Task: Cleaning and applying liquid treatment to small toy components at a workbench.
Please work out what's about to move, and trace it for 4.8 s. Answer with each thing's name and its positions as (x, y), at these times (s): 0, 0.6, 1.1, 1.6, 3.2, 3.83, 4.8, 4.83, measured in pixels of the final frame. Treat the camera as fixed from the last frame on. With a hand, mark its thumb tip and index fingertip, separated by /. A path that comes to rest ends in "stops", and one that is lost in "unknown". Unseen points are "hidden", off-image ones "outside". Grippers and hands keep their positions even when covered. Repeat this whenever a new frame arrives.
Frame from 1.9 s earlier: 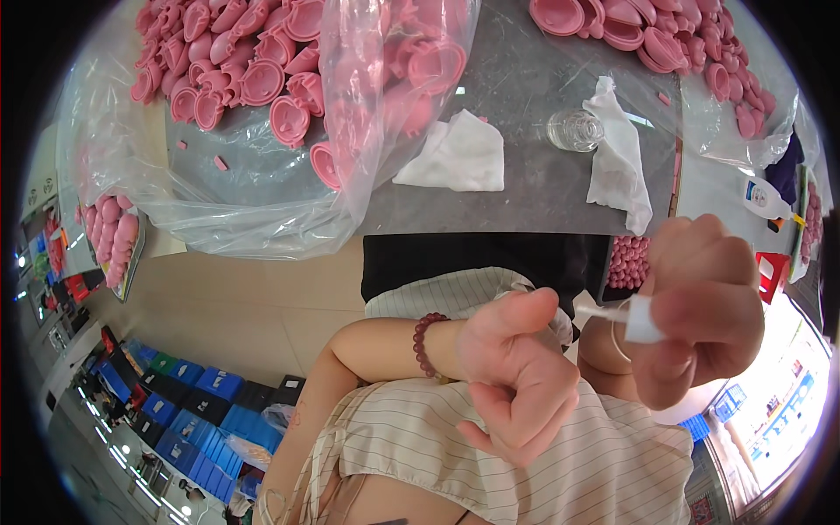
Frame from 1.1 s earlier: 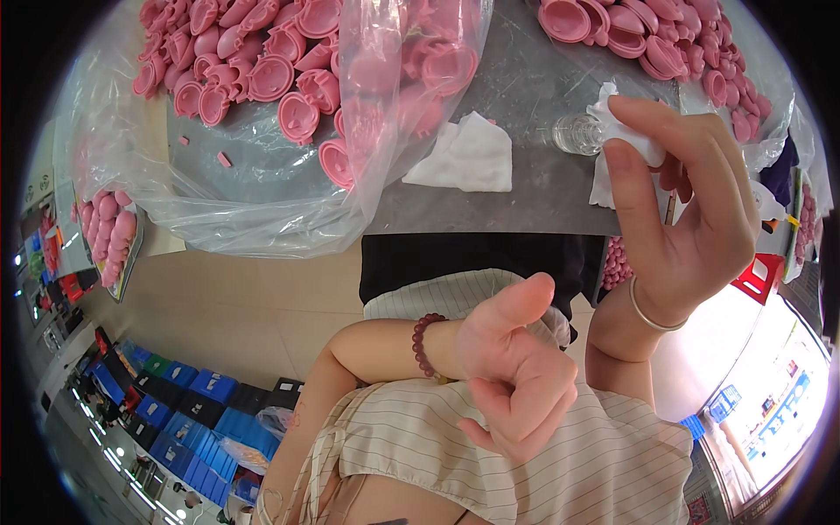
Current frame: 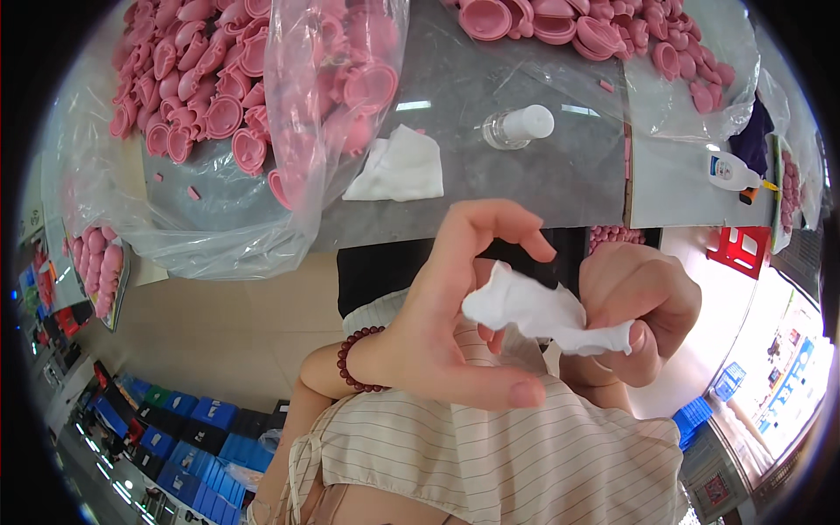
crumpled white wipe: (541, 311) (541, 303) (543, 301) (531, 312) (551, 353) (617, 158) (631, 156) (631, 156)
left hand: (537, 398)/(540, 240) (519, 300)/(514, 311) (540, 314)/(559, 305) (509, 303)/(525, 315) (334, 462)/(462, 388) (452, 381)/(489, 337) (511, 148)/(499, 94) (512, 148)/(501, 94)
right hand: (608, 343)/(600, 319) (581, 309)/(577, 302) (611, 279)/(585, 284) (605, 293)/(584, 291) (647, 365)/(636, 332) (671, 149)/(665, 149) (625, 273)/(605, 214) (624, 270)/(603, 217)

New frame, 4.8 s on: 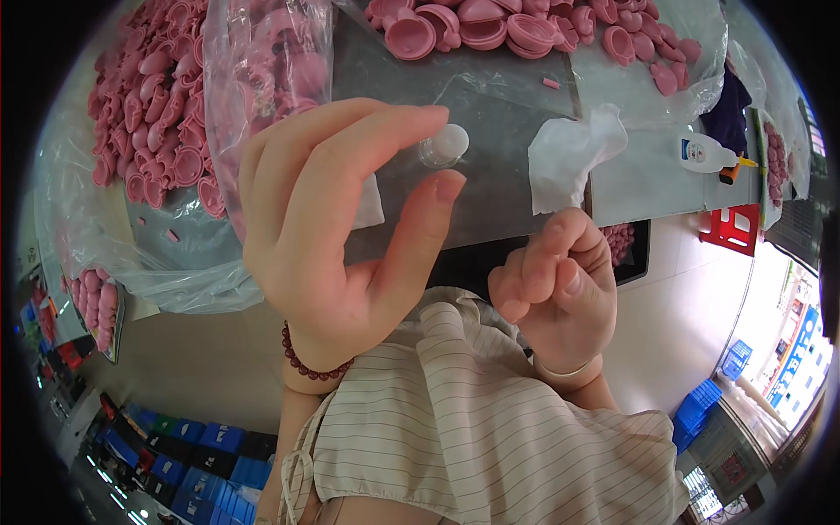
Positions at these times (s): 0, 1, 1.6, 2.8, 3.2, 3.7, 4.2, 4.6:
white brush cap: (449, 143) (444, 135) (456, 241) (411, 219) (399, 135) (454, 141) (433, 142) (462, 205)
left hand: (434, 168)/(409, 120) (440, 150)/(428, 110) (439, 341)/(389, 172) (427, 309)/(368, 173) (390, 150)/(350, 98) (423, 147)/(441, 116) (434, 152)/(423, 107) (471, 252)/(394, 143)
right hand: (571, 276)/(545, 223) (589, 231)/(506, 201) (608, 223)/(491, 180) (596, 234)/(476, 190) (646, 253)/(540, 176) (641, 246)/(556, 163) (632, 241)/(541, 167) (600, 234)/(481, 191)

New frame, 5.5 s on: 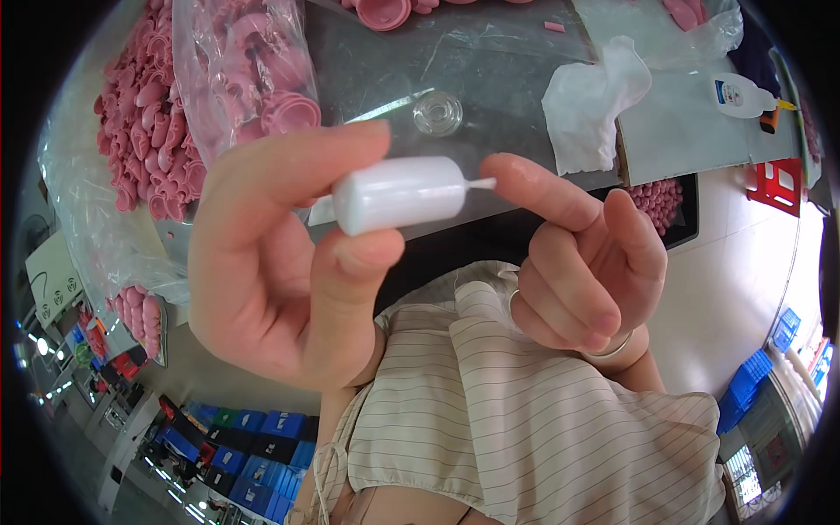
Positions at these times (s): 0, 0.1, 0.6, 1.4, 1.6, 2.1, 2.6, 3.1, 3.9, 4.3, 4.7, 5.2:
white brush cap: (400, 194) (432, 213) (420, 195) (414, 113) (435, 107) (435, 107) (435, 107) (435, 107) (435, 107) (435, 107) (439, 94) (361, 130)
crumpled white wipe: (592, 104) (592, 104) (592, 104) (592, 104) (592, 104) (573, 303) (546, 312) (490, 342) (478, 360) (513, 386) (546, 386) (553, 363)
left hand: (410, 265)/(323, 128) (436, 291)/(346, 139) (422, 264)/(339, 131) (406, 121)/(385, 84) (437, 131)/(407, 74) (544, 348)/(515, 193) (504, 374)/(511, 322) (499, 392)/(516, 418) (443, 397)/(439, 429) (410, 343)/(344, 344) (428, 120)/(404, 72) (396, 184)/(331, 86)
right hand: (610, 182)/(477, 167) (602, 181)/(470, 167) (608, 177)/(475, 166) (730, 187)/(661, 84) (688, 134)/(699, 69) (524, 350)/(622, 302) (526, 367)/(600, 306) (518, 354)/(528, 337) (525, 345)/(533, 196) (622, 400)/(472, 221) (663, 375)/(491, 227) (654, 375)/(500, 218)

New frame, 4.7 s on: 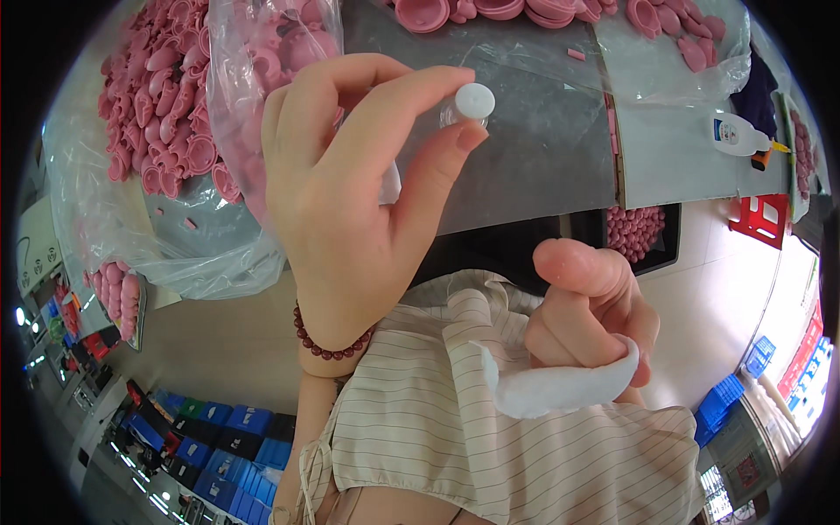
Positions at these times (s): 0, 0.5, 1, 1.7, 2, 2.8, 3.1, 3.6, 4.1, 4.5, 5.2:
white brush cap: (474, 102) (422, 123) (432, 265) (445, 255) (442, 259) (432, 112) (455, 111) (464, 115) stops
crumpled white wipe: (558, 386) (556, 369) (537, 377) (529, 376) (532, 374) (587, 344) (584, 341) (590, 344) (512, 304) (516, 365) (493, 391)
left hand: (456, 125)/(443, 75) (448, 182)/(389, 74) (460, 372)/(398, 218) (483, 370)/(428, 206) (457, 369)/(398, 205) (443, 121)/(407, 71) (452, 122)/(441, 70) (523, 346)/(545, 260) (501, 317)/(481, 279) (483, 380)/(484, 403) (447, 430)/(454, 447)
right hand: (654, 382)/(511, 236) (645, 382)/(516, 228) (623, 405)/(507, 228) (621, 405)/(497, 224) (619, 406)/(503, 230) (658, 375)/(599, 177) (659, 372)/(596, 169) (655, 371)/(595, 166) (527, 329)/(511, 230) (514, 341)/(540, 327) (522, 403)/(514, 367)

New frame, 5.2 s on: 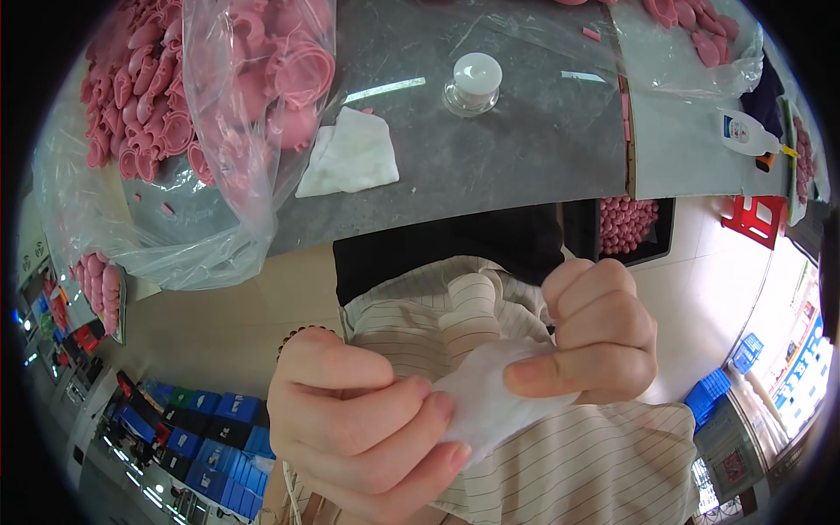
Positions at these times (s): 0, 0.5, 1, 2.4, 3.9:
white brush cap: (478, 76) (478, 76) (478, 76) (478, 76) (473, 311)
crumpled white wipe: (492, 394) (500, 397) (484, 395) (490, 389) (555, 362)
left hand: (442, 439)/(451, 459) (446, 444)/(455, 463) (446, 438)/(455, 460) (443, 435)/(452, 458) (487, 406)/(444, 240)
right hand: (524, 407)/(518, 370) (541, 392)/(558, 372) (516, 396)/(526, 384) (558, 395)/(541, 369) (579, 368)/(500, 217)

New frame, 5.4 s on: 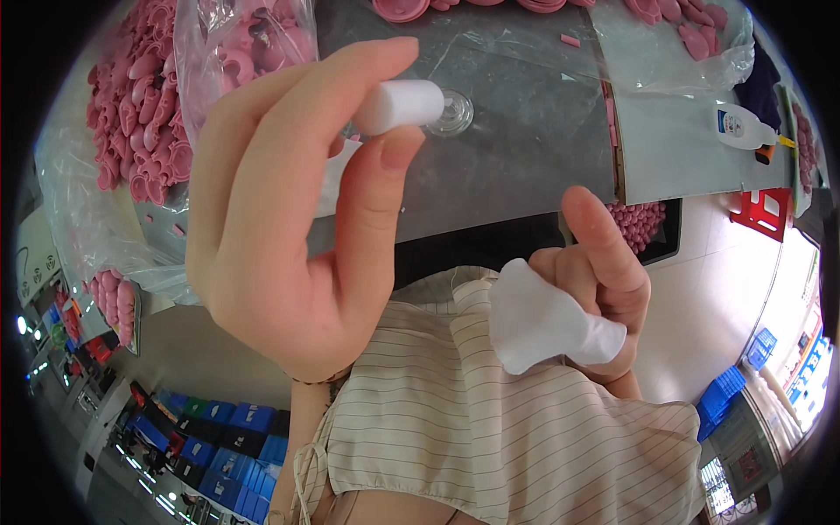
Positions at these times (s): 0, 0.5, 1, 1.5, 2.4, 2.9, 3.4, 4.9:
white brush cap: (400, 105) (467, 110) (426, 104) (372, 245) (448, 252) (490, 274) (467, 247) (443, 106)
crumpled white wipe: (545, 320) (554, 318) (577, 317) (559, 329) (577, 335) (565, 330) (553, 336) (568, 320)
left hand: (391, 116)/(377, 58) (420, 109)/(468, 64) (428, 104)/(456, 53) (357, 258)/(314, 104) (474, 305)/(426, 176) (488, 333)/(463, 205) (467, 296)/(445, 162) (529, 339)/(514, 290)
right hand: (558, 328)/(546, 195) (562, 325)/(559, 196) (581, 341)/(578, 190) (571, 331)/(527, 211) (600, 343)/(501, 218) (578, 336)/(496, 207) (569, 355)/(495, 221) (572, 335)/(547, 220)

